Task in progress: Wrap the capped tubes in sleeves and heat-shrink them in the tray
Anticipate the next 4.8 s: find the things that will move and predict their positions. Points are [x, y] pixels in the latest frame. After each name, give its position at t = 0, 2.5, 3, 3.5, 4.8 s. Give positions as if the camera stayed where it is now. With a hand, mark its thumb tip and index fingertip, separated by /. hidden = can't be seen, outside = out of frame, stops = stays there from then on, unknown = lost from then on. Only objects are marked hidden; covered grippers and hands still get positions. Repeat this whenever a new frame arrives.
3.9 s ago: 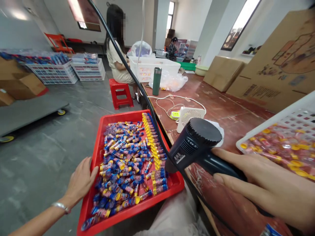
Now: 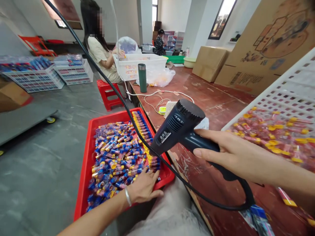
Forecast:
black heat gun: [180, 125] hidden [159, 121] [161, 118] [147, 139]
red plastic tray: [122, 159] [111, 163] [114, 159] [114, 159] [122, 163]

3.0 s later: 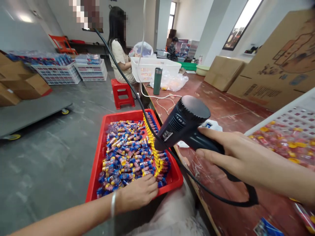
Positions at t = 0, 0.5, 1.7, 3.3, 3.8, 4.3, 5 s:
black heat gun: [184, 123] [184, 120] [167, 139] hidden hidden [177, 124] [170, 130]
red plastic tray: [133, 154] [133, 154] [133, 160] [131, 160] stops
pile of blue-sleeved yellow-capped tubes: [129, 154] [130, 153] [129, 162] [129, 159] [132, 158] [134, 158] [128, 156]
left hand: [155, 195]/[156, 194] [165, 182]/[165, 179] [105, 195]/[109, 177] [153, 157]/[155, 155] [148, 160]/[149, 156] [127, 160]/[132, 151] [101, 165]/[97, 156]
right hand: [200, 148]/[192, 138] [198, 141]/[190, 131] [182, 159]/[175, 151] unknown

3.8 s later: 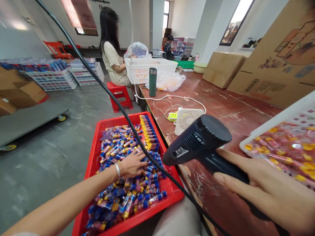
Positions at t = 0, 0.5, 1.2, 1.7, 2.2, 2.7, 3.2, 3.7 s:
black heat gun: hidden [173, 133] [165, 141] [153, 138] [161, 134] [158, 114] [167, 113] [171, 121]
red plastic tray: [127, 170] [127, 170] [127, 173] [126, 172] [125, 172] [128, 160] stops
pile of blue-sleeved yellow-capped tubes: [125, 170] [126, 172] [118, 174] [118, 174] [118, 174] [123, 161] [126, 160] [129, 162]
left hand: [145, 170]/[147, 165] [120, 172]/[127, 161] [93, 179]/[89, 169] [91, 179]/[88, 170] [91, 179]/[87, 169] [157, 182]/[159, 178] [163, 164]/[161, 158] [147, 161]/[147, 154]

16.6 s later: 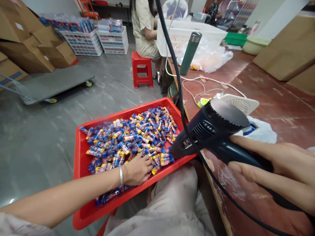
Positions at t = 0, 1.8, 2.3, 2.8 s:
black heat gun: [213, 129] [141, 142] [100, 143] [131, 125]
pile of blue-sleeved yellow-capped tubes: [130, 146] [108, 164] stops
left hand: [150, 177]/[150, 171] [78, 190]/[81, 193] [76, 190]/[82, 193] [76, 190]/[85, 188]
right hand: [231, 159]/[220, 143] [154, 180]/[156, 150] [105, 173]/[111, 159] [135, 158]/[142, 136]

